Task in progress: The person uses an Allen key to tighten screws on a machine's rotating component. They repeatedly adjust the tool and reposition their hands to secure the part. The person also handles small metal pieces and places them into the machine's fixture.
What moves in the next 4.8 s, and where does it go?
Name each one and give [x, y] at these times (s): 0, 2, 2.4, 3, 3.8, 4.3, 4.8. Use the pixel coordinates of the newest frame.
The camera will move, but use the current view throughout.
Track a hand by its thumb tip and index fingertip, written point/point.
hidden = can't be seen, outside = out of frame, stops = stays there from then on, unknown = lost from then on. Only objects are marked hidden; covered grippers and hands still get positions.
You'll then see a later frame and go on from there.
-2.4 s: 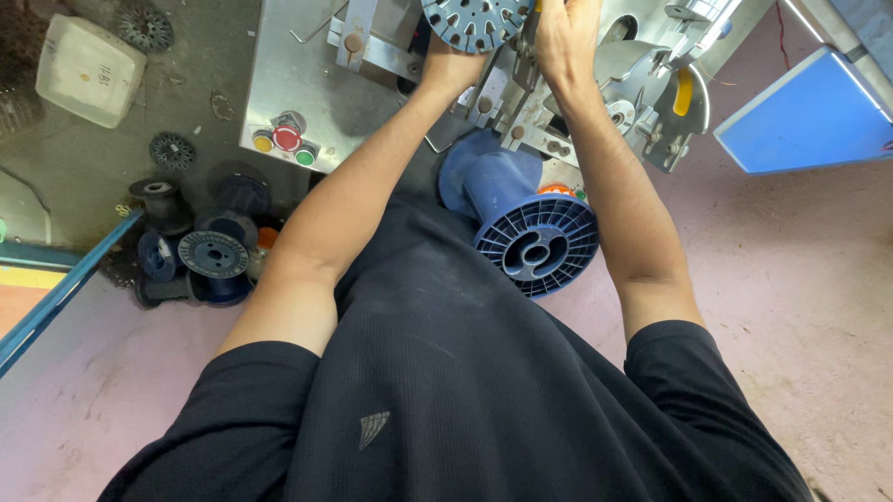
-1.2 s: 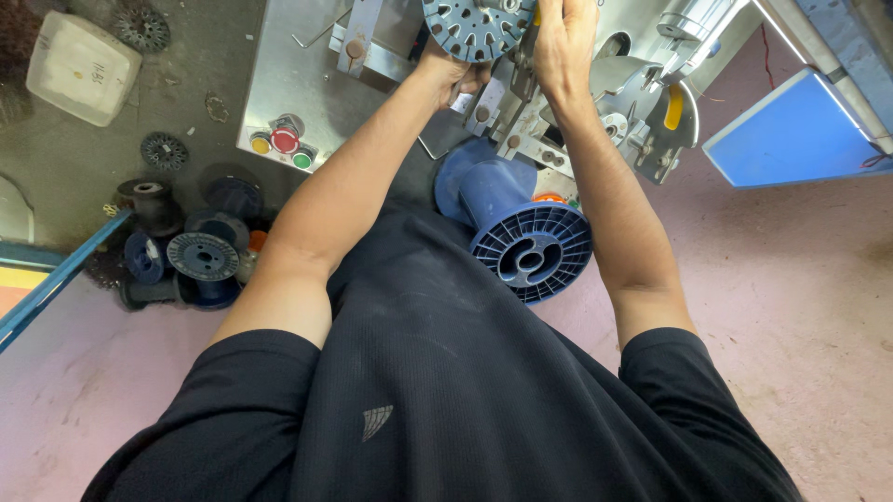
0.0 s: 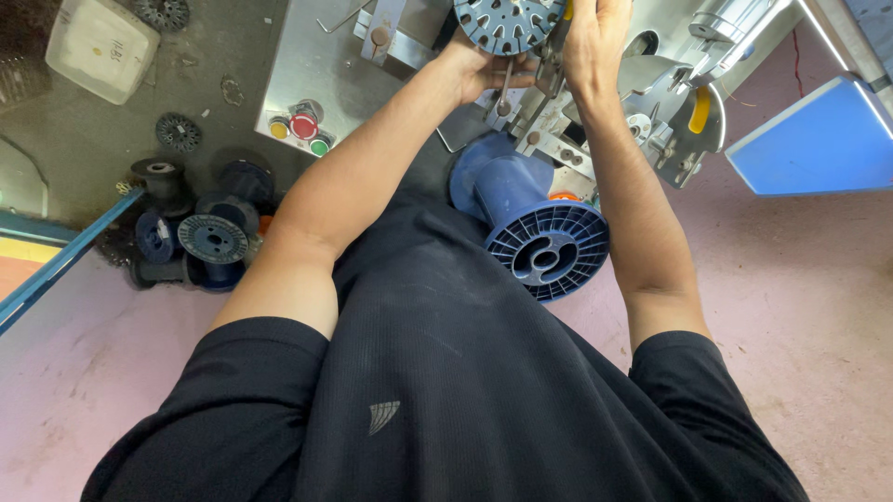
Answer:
long steel Allen key: [505, 84] [485, 79] [495, 63] [496, 69] [538, 84] [498, 63] [517, 64]
left hand: [506, 26]/[519, 39] [498, 31]/[494, 19] [500, 19]/[498, 14] [504, 16]/[497, 5] [527, 28]/[534, 42] [517, 12]/[518, 29] [519, 18]/[529, 33]

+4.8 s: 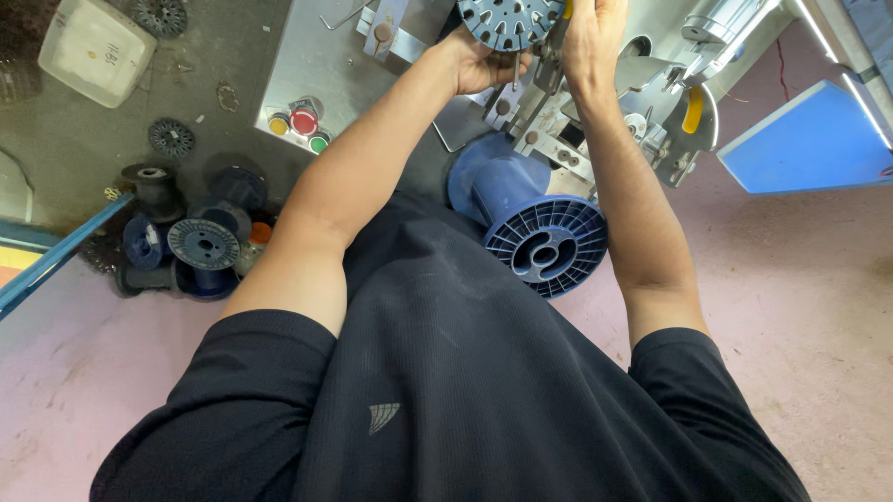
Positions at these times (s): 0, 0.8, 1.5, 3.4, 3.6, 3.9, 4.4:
long steel Allen key: [516, 68] [502, 95] hidden [512, 80] [512, 83] [515, 77] hidden
left hand: [517, 23]/[528, 37] [525, 32]/[537, 47] [514, 42]/[521, 27] [519, 29]/[506, 14] [525, 23]/[510, 15] [524, 24]/[520, 28] [516, 21]/[521, 32]

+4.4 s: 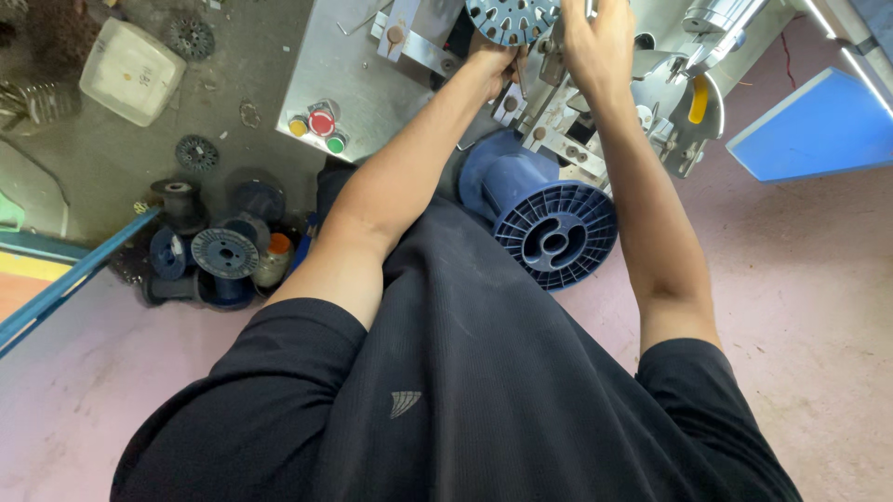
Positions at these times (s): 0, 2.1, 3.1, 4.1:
left hand: [521, 32]/[526, 42] [473, 62]/[468, 64] [477, 55]/[479, 49] [475, 52]/[478, 48]
right hand: outside [476, 109]/[480, 106] [502, 105]/[514, 96] [467, 114]/[479, 111]

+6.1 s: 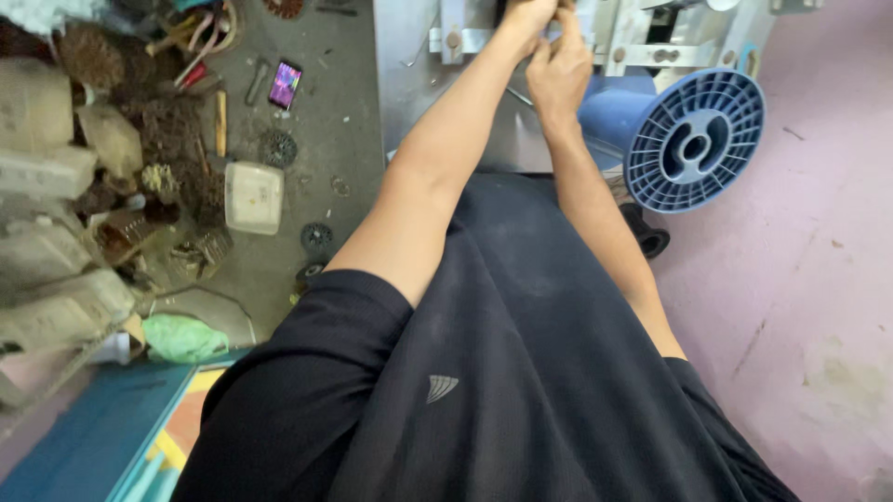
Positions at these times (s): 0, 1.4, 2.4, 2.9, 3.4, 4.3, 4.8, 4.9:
long steel Allen key: hidden [533, 37] hidden hidden [562, 25] [552, 34] [551, 48] [549, 48]
left hand: outside outside outside/[538, 4] unknown
right hand: [546, 38]/[555, 6] [574, 9]/[577, 11] outside/[578, 9] [566, 27]/[571, 32] [571, 54]/[575, 50] [567, 57]/[576, 57] [559, 59]/[570, 59] [557, 60]/[568, 59]

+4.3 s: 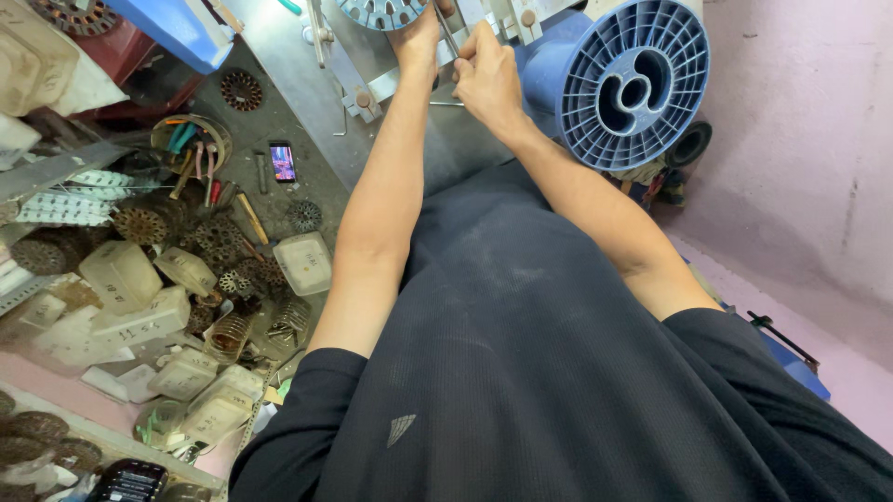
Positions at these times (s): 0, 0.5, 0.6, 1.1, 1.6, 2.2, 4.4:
long steel Allen key: [446, 35] [458, 42] [455, 44] [457, 43] [455, 37] [447, 104] [446, 113]
left hand: outside/[431, 3] [454, 12]/[457, 23] [458, 12]/[459, 24] [455, 20]/[443, 18] [455, 9]/[445, 6] [422, 105]/[409, 88] [378, 200]/[356, 201]
right hand: [457, 59]/[464, 56] [456, 60]/[465, 56] [455, 62]/[463, 57] [455, 63]/[486, 56] [456, 56]/[467, 43] [480, 123]/[481, 118] unknown

